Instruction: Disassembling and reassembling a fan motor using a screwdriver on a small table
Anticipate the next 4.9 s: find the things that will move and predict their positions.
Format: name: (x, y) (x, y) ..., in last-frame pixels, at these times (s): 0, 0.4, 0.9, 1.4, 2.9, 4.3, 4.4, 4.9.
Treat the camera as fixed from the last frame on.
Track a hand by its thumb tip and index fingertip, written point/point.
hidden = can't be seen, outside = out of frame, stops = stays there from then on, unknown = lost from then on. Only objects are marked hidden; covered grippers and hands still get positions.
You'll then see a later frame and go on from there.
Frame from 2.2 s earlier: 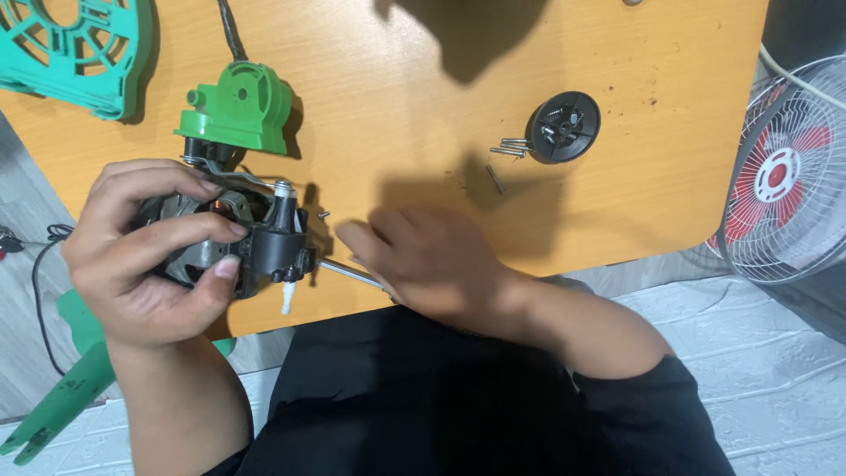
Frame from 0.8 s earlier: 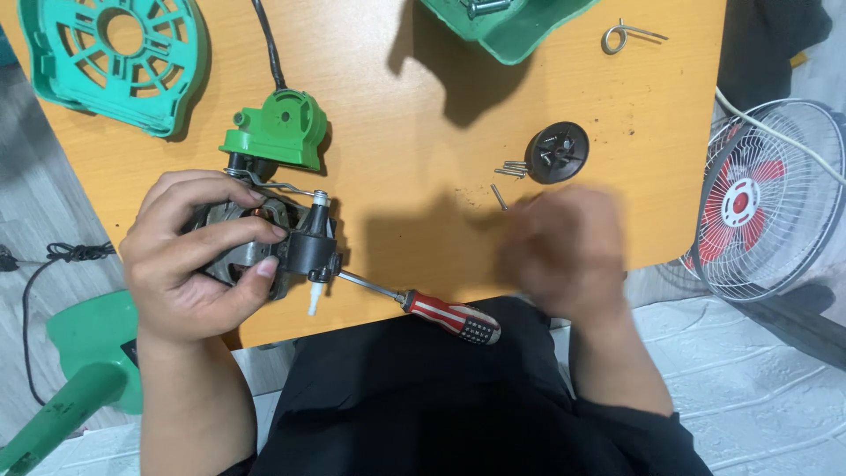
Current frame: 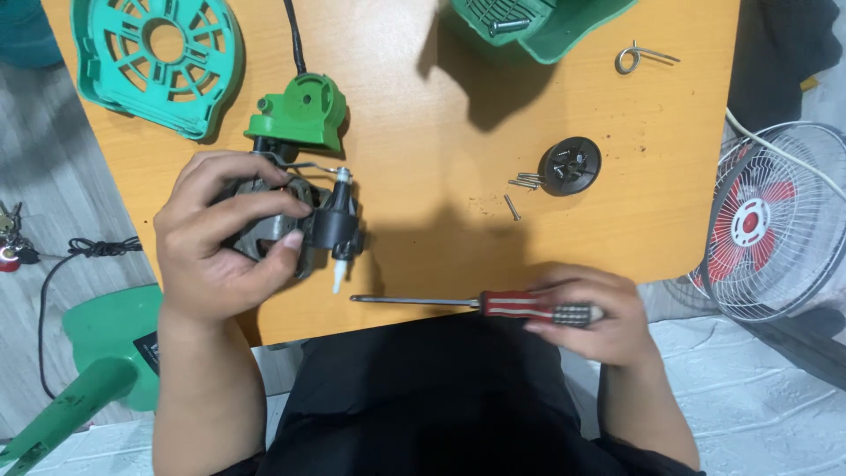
fan motor with black gearbox and green bracket: (280, 222) (312, 214) (319, 217) (299, 256) outside hidden hidden (607, 188)
screwdriver with stars-and-stripes handle: (486, 304) (528, 283) (549, 276) (625, 295) (368, 374) outside hidden (529, 385)
left hand: (303, 239)/(301, 208) (352, 230)/(349, 197) (336, 230)/(311, 203) (324, 293)/(282, 200) unknown
right hand: (531, 333)/(542, 304) (586, 305)/(613, 277) (623, 289)/(641, 248) (744, 293)/(727, 248) (313, 349)/(154, 45) unknown

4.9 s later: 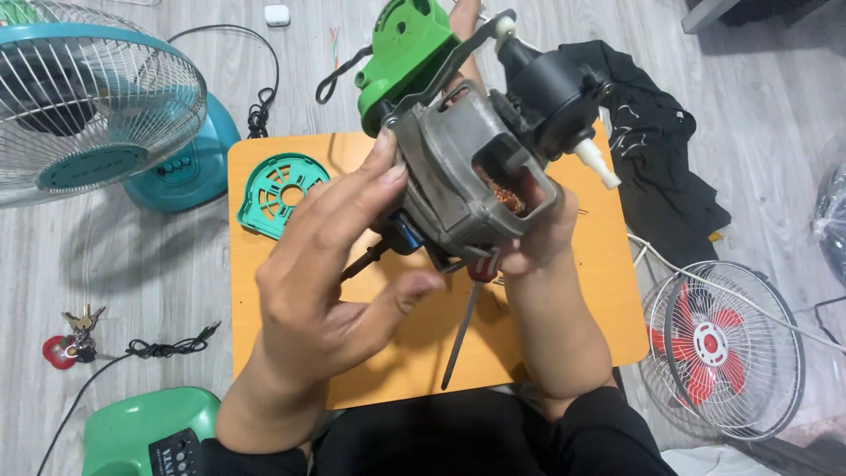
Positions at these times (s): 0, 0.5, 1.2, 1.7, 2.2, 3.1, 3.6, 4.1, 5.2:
fan motor with black gearbox and green bracket: (473, 165) (482, 171) (556, 255) (526, 255) (484, 279) (419, 284) (376, 340) (397, 343) (391, 300)
screwdriver with stars-and-stripes handle: (478, 280) (483, 287) hidden hidden hidden (480, 286) (434, 289) (454, 309) (464, 305)
left hand: (453, 277)/(399, 179) (443, 275)/(407, 202) (465, 325)/(461, 300) (456, 309)/(465, 255) (448, 380)/(440, 305) (410, 386)/(378, 232) (349, 423)/(380, 233) (369, 378)/(413, 278) (396, 309)/(394, 256)
right hand: (522, 175)/(481, 124) (533, 189)/(476, 126) (481, 196)/(450, 165) (510, 198)/(456, 149) (495, 219)/(440, 171) (477, 301)/(412, 211) (426, 345)/(364, 285) (439, 341)/(390, 293) (407, 276)/(397, 255)

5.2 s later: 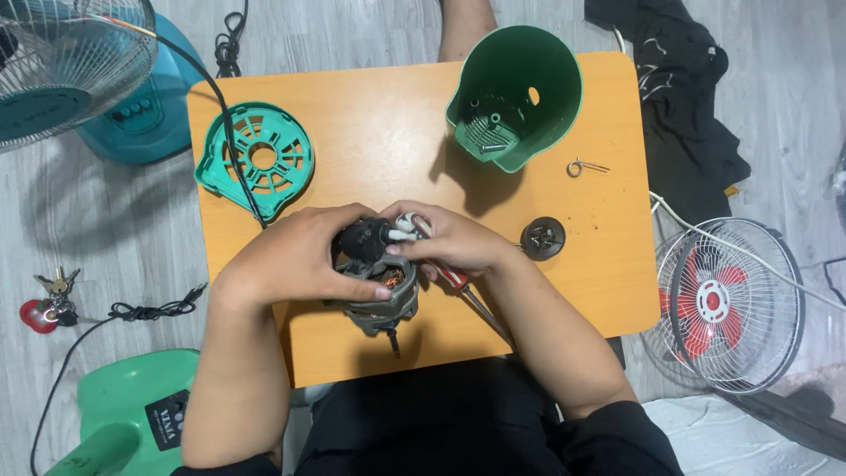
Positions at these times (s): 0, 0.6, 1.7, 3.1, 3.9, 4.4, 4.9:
screwdriver with stars-and-stripes handle: (459, 283) (513, 247) (529, 211) (523, 209) stops
left hand: (381, 299)/(379, 231) (382, 274)/(389, 224) (375, 242)/(391, 217) stops
right hand: (395, 252)/(384, 225) (493, 208)/(503, 173) (639, 187)/(648, 186) (620, 186)/(637, 181) (618, 182)/(634, 179) stops

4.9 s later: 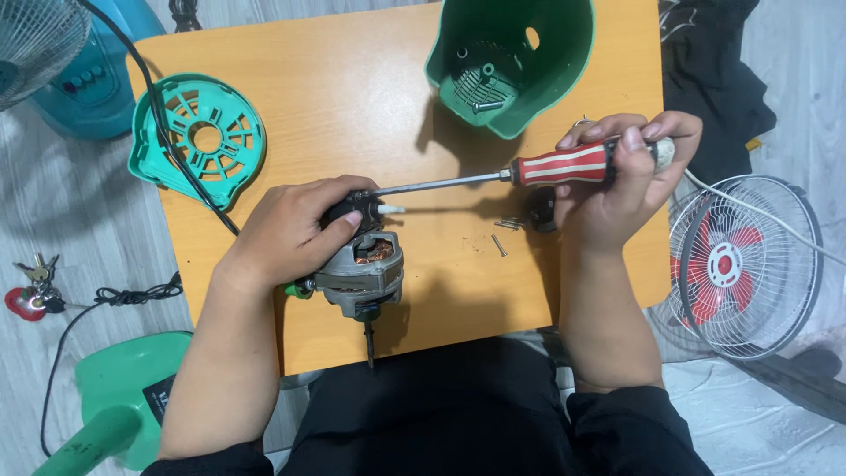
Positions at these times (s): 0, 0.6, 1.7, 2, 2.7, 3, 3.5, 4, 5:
right hand: (632, 137)/(653, 131) (642, 160)/(655, 133) (615, 183)/(653, 121) (621, 143)/(623, 132) (629, 120)/(635, 126) (630, 121)/(633, 127) (614, 174)/(664, 139) (611, 176)/(622, 156) (644, 160)/(632, 132)

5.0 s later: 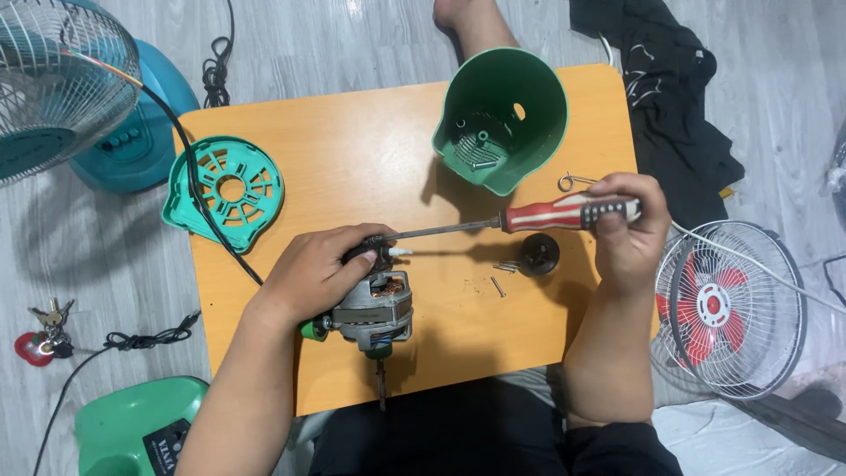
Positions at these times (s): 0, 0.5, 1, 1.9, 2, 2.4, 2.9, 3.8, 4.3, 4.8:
right hand: (612, 208)/(601, 186) (574, 223)/(589, 222) (580, 211)/(610, 182) (593, 202)/(580, 172) (584, 210)/(600, 177) (577, 216)/(592, 211) (574, 204)/(600, 173) (591, 202)/(601, 175) (605, 201)/(598, 179) (596, 199)/(589, 176)

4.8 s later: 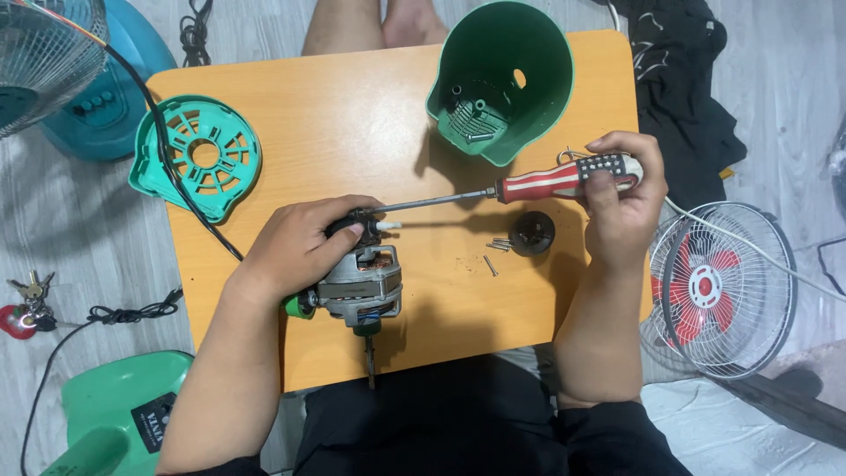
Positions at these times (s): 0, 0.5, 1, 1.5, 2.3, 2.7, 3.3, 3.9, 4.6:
screwdriver with stars-and-stripes handle: (506, 190) (505, 194) (505, 190) (507, 189) (505, 189) (504, 187) (504, 187) (505, 191) (523, 183)
left hand: (351, 233)/(375, 208) (350, 234)/(375, 208) (350, 234)/(375, 208) (351, 232)/(374, 206) (349, 232)/(373, 206) (349, 231)/(370, 204) (348, 231)/(372, 205) (348, 231)/(371, 204) (356, 226)/(359, 218)
right hand: (607, 174)/(598, 149) (592, 195)/(611, 152) (600, 179)/(615, 137) (578, 170)/(610, 147) (592, 176)/(600, 148) (571, 177)/(602, 147) (586, 170)/(602, 151) (561, 199)/(622, 169) (592, 179)/(638, 171)

